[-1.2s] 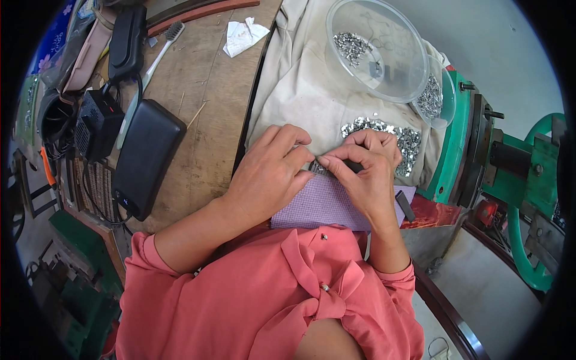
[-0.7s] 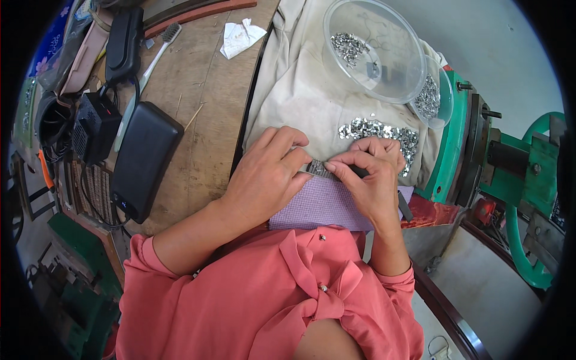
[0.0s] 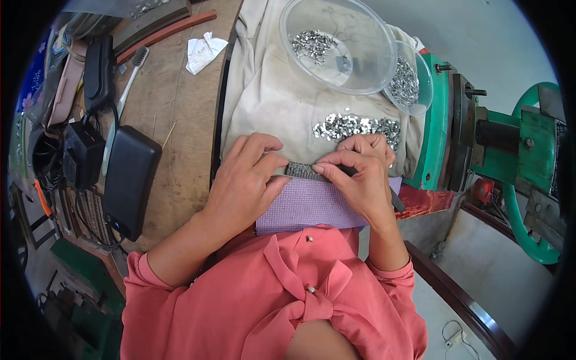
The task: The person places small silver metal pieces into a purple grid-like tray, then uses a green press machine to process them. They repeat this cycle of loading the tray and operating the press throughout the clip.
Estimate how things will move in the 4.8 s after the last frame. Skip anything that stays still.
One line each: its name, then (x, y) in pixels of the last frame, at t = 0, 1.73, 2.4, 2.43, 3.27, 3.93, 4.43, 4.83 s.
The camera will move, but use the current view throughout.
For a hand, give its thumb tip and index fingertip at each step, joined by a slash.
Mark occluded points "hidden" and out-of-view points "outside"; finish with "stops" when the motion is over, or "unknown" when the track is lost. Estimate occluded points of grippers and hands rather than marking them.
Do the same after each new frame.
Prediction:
slotted dark metal jig bar: (312, 173) (314, 173) (297, 168) (296, 168) (315, 173) (314, 173) (306, 171) (302, 170)
right hand: (318, 172)/(324, 162) (343, 176)/(347, 170) (313, 181)/(313, 172) (310, 180)/(310, 172) (328, 156)/(331, 150) (327, 155)/(327, 147) (314, 153)/(318, 149) (314, 166)/(318, 160)

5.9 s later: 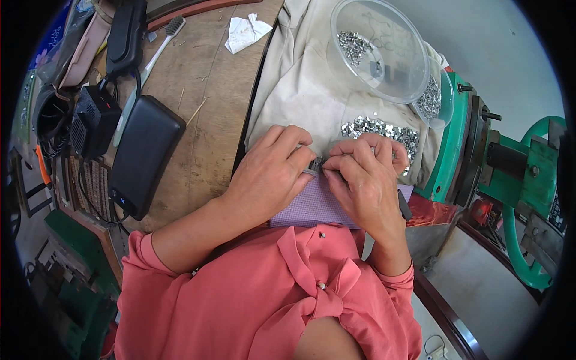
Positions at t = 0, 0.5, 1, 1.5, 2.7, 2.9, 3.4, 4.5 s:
slotted dark metal jig bar: (317, 165) (327, 167) (322, 167) (326, 167) (334, 169) (335, 172) (336, 171) (330, 179)
left hand: (305, 177)/(307, 159) (306, 179)/(309, 158) (306, 178)/(308, 157) (306, 177)/(308, 156) (305, 170)/(304, 154) (303, 163)/(297, 154) (304, 159)/(298, 151) (297, 183)/(298, 169)
right hand: (330, 173)/(334, 165) (336, 164)/(339, 156) (325, 161)/(329, 153) (328, 158)/(331, 152) (343, 160)/(344, 153) (392, 177)/(395, 169) (370, 190)/(378, 183) (345, 170)/(347, 163)

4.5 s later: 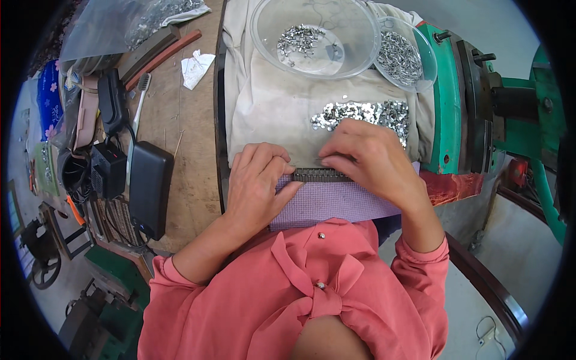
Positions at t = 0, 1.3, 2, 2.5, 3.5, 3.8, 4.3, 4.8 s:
flat dark metal cover bar: (419, 190) (419, 190) (419, 190) (404, 178) (410, 186) stops
right hand: (331, 163)/(332, 155) (380, 160)/(381, 152) (359, 171)/(360, 166) (395, 183)/(401, 174) (413, 207)/(422, 195) (382, 345)/(381, 348) (450, 253)/(441, 248) (396, 231)/(400, 222)

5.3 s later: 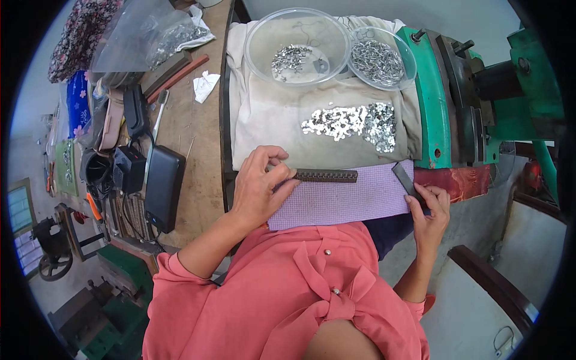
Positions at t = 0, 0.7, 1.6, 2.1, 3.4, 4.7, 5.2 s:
slotted dark metal jig bar: (325, 175) (324, 170) (325, 182) (411, 174) (472, 165) hidden hidden
flat dark metal cover bar: (407, 183) (336, 171) (329, 171) (429, 166) (487, 165) (479, 130) (479, 130)
sliding steel die holder of the press: (468, 121) (468, 121) (468, 121) (468, 121) (468, 121) (466, 133) (467, 133)
left hand: (292, 184)/(288, 173) (293, 173)/(284, 170) (294, 187)/(287, 179) (369, 165)/(387, 149) (455, 154)/(465, 147) (439, 164)/(456, 101) (449, 157)/(459, 100)
right hand: (409, 199)/(419, 183) (358, 189)/(359, 169) (350, 192)/(355, 172) (418, 189)/(433, 180) (462, 179)/(475, 172) unknown

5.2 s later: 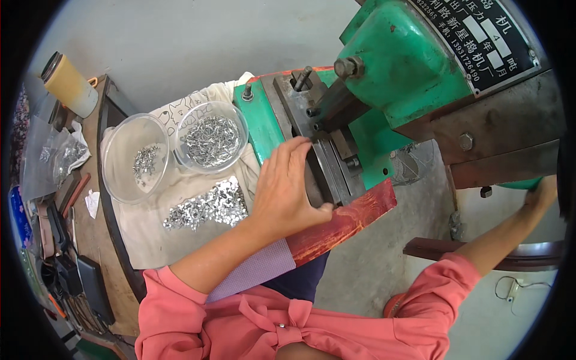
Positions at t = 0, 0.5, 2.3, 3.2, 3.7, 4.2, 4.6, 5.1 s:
flat dark metal cover bar: (332, 173) (332, 173) (332, 173) (332, 173) (332, 173) (340, 170) (338, 202) (271, 223)
sliding steel die holder of the press: (328, 172) (322, 138) (331, 171) (337, 164) (336, 161) (330, 160) (324, 155) (324, 155)
green press flywheel: (524, 184) (529, 183) (523, 184) (488, 189) stops
left hand: (321, 201)/(309, 141) (316, 162)/(300, 106) (319, 198)/(307, 142) (340, 200)/(317, 134) (344, 193)/(319, 136) (334, 182)/(313, 136) (333, 221)/(332, 196) (280, 179)/(282, 192)

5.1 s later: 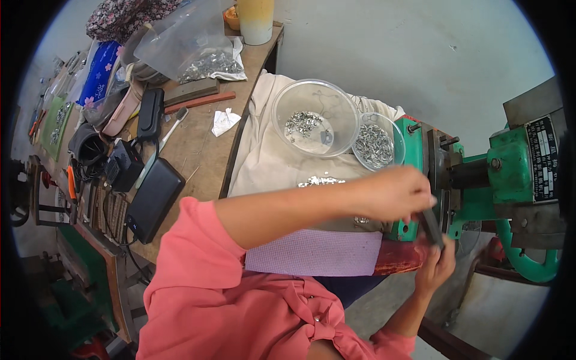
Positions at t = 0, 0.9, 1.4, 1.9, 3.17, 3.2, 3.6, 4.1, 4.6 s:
slotted dark metal jig bar: (429, 227) (346, 156) (313, 237) (308, 233) stops
flat dark metal cover bar: (433, 226) (364, 248) (366, 247) (379, 240) stops
left hand: (432, 202)/(419, 212) (312, 167)/(322, 163) (291, 235)/(283, 227) (276, 207)/(276, 200) (273, 212)/(274, 205) (272, 213)/(274, 205) (269, 211)/(267, 209) (267, 214)/(265, 210) (312, 115)/(314, 112)
right hand: (432, 243)/(433, 236) (392, 247)/(393, 242) (382, 250)/(390, 251) (384, 108)/(384, 104) (337, 189)/(338, 179) (335, 191)/(336, 181) (309, 204)/(305, 191) (308, 213)/(310, 208) (319, 215)/(322, 211)

